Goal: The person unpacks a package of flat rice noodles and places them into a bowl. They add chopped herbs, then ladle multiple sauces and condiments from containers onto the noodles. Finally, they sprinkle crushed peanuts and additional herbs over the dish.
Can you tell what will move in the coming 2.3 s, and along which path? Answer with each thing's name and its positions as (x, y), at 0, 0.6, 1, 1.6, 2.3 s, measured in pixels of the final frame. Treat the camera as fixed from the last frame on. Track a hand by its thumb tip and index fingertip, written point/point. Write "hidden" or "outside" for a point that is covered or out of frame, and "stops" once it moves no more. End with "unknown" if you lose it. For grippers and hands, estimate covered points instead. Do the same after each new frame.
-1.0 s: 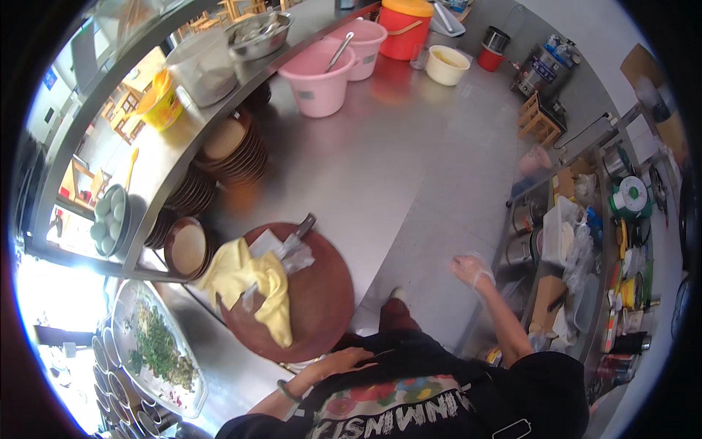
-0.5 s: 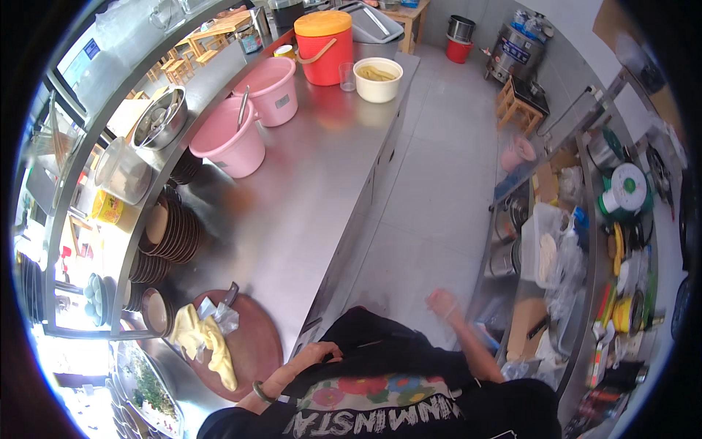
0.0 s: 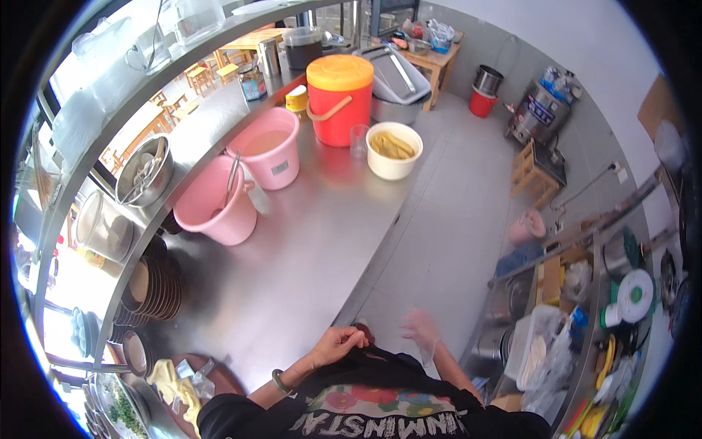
left hand: (362, 339)/(362, 345) (368, 298)/(364, 293) (393, 278)/(387, 278) (365, 312)/(359, 313) (348, 375)/(345, 369)
right hand: (412, 316)/(409, 312) (377, 228)/(373, 233) (344, 210)/(341, 215) (320, 294)/(307, 291) (268, 365)/(266, 363)

